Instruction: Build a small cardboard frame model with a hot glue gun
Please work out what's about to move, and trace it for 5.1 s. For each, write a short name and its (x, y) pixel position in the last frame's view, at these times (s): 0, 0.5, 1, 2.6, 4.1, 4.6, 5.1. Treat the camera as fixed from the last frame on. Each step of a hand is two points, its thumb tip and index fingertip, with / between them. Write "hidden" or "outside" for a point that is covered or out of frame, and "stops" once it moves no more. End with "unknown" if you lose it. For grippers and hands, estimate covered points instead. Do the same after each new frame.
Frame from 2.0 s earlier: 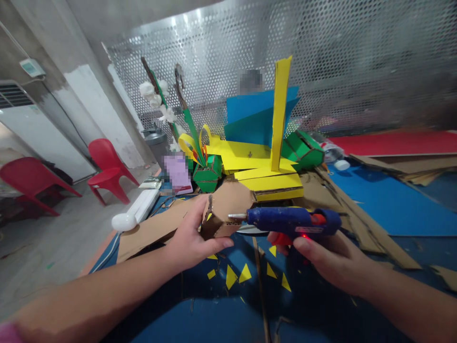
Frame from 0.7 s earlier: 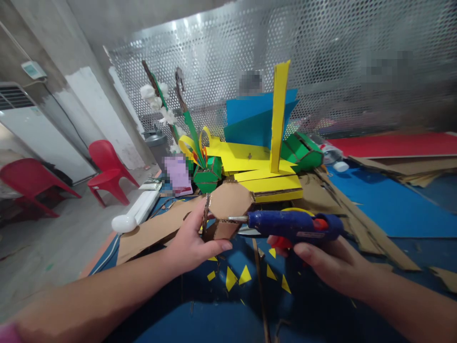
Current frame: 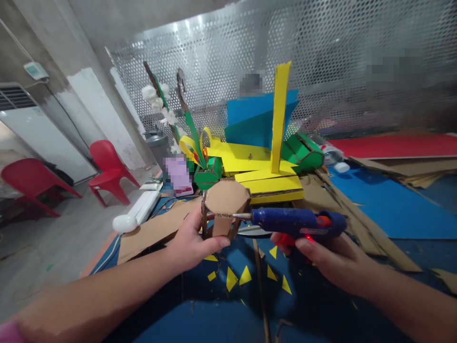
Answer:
small brown cardboard frame model: (225, 209) (224, 212) (224, 212) (233, 215) (237, 219) (235, 217) (233, 214)
blue hot glue gun: (298, 224) (319, 209) (321, 213) (322, 221) (318, 229) stops
left hand: (227, 241)/(221, 201) (228, 242)/(219, 198) (232, 240)/(215, 196) (234, 248)/(223, 198) (237, 251)/(226, 200) (236, 250)/(223, 198) (234, 248)/(219, 198)
right hand: (288, 241)/(274, 241) (313, 214)/(291, 222) (305, 221)/(288, 223) (298, 231)/(296, 234) (293, 236)/(308, 243) stops

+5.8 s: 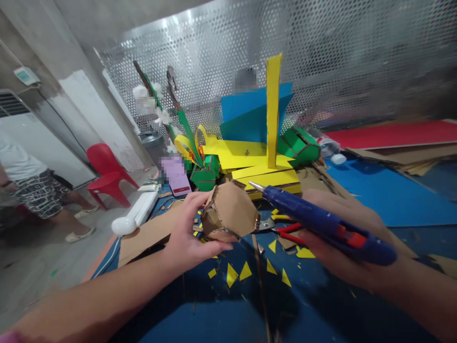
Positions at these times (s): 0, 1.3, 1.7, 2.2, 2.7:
blue hot glue gun: (325, 226) (315, 231) (321, 230) stops
left hand: (231, 250)/(216, 196) (237, 258)/(222, 198) (236, 259)/(221, 198) (235, 258)/(220, 198) (233, 257)/(219, 196)
right hand: (294, 232)/(306, 235) (291, 234)/(292, 233) (292, 234)/(295, 235) (291, 235)/(293, 234) (294, 236)/(298, 235)

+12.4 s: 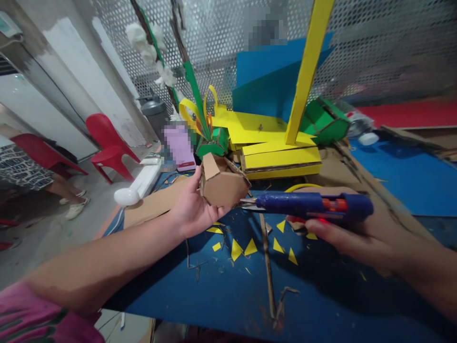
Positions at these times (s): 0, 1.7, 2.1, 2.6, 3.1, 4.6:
blue hot glue gun: (313, 206) hidden (309, 207) (308, 207) (320, 203) (301, 212)

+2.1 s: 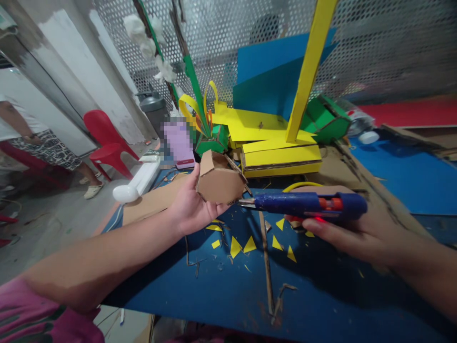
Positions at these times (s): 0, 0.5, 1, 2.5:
blue hot glue gun: (308, 205) (308, 205) (320, 201) (301, 210)
right hand: (294, 227)/(293, 219) (292, 220)/(294, 219) (297, 218)/(295, 213) (285, 223)/(293, 227)

